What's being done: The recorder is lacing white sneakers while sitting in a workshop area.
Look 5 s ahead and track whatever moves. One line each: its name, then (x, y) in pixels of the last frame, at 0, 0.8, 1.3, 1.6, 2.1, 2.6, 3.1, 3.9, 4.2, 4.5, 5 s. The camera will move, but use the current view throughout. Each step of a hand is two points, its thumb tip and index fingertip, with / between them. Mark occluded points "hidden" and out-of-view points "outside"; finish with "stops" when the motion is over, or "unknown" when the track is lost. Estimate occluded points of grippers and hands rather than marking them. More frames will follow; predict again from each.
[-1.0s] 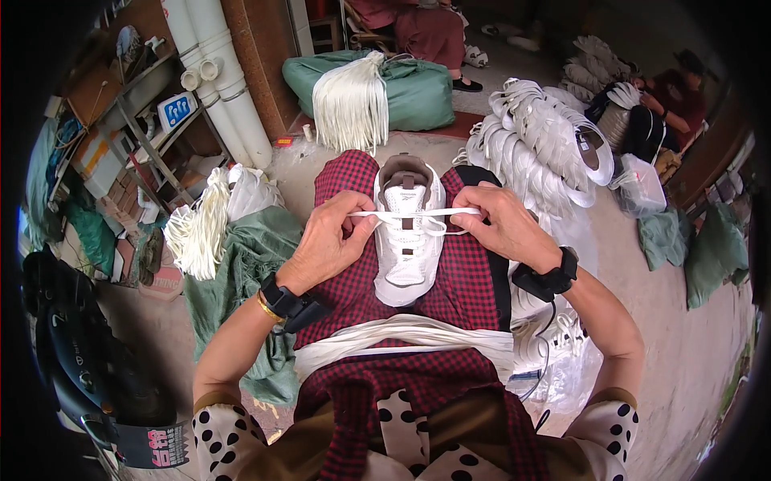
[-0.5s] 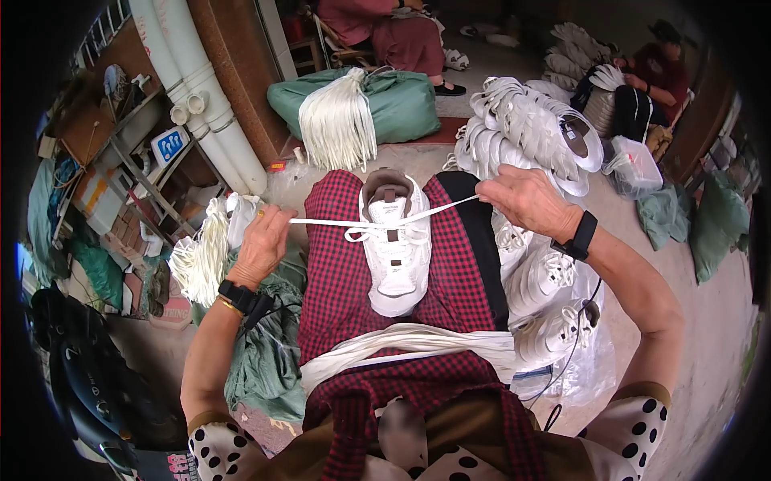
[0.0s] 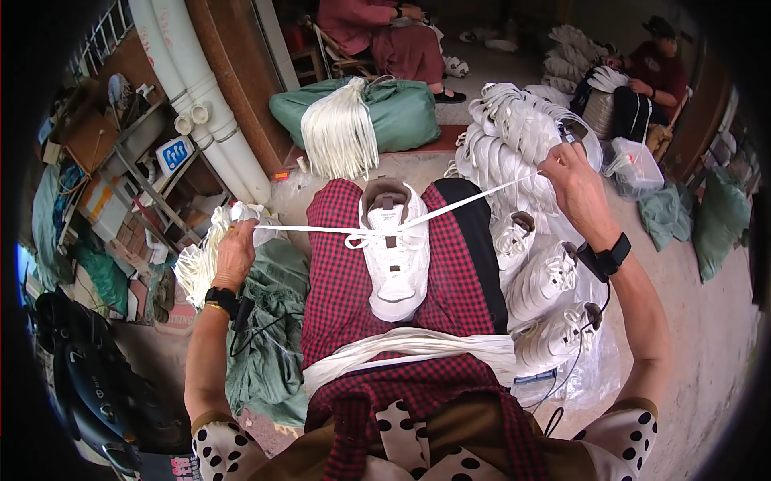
flat white shoelace: (390, 232) (410, 233) (413, 234) (411, 234) (414, 238) (402, 228) (383, 232) (375, 237) stops
left hand: (249, 233)/(254, 222) (389, 221)/(397, 215) (391, 224)/(399, 218) (391, 223)/(399, 218) (394, 224)/(402, 218) (360, 204)/(368, 201) (318, 206)/(321, 201) (357, 231)/(362, 228) (361, 227)/(363, 223) stops
right hand: (553, 172)/(549, 168) (419, 221)/(419, 217) (421, 224)/(425, 220) (416, 223)/(419, 219) (414, 227)/(414, 221) (412, 213)/(414, 218) (420, 223)/(419, 219) (383, 213)/(369, 202) (387, 219)/(374, 208) (386, 221)/(373, 208) (384, 225)/(367, 206)

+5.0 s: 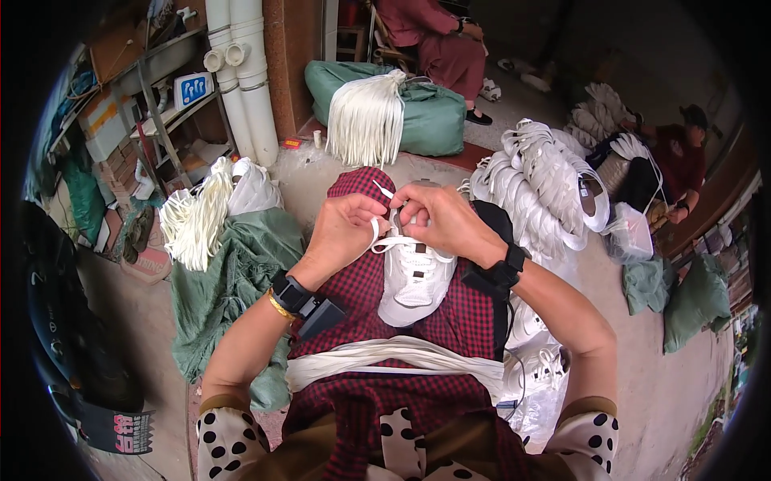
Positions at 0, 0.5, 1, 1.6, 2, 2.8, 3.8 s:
white sneaker upper: (418, 261) (420, 259) (418, 264) (469, 199) (423, 242) (454, 210) (490, 227)
flat white shoelace: (398, 239) (406, 231) (396, 232) (491, 181) (440, 225) (480, 194) (510, 218)
white sneaker upper: hidden hidden hidden (411, 260) (411, 260) (414, 243) (452, 252)
left hand: (386, 221)/(382, 216) (373, 211)/(375, 211) (364, 231)/(369, 208) (346, 226)/(362, 205) (371, 201)/(378, 193) (371, 236)/(379, 258) (324, 190)/(335, 195)
right hand: (411, 228)/(399, 204) (443, 200)/(443, 197) (415, 237)/(417, 207) (495, 167)/(481, 161) (442, 215)/(442, 203) (480, 184)/(469, 170) (515, 209)/(504, 192)

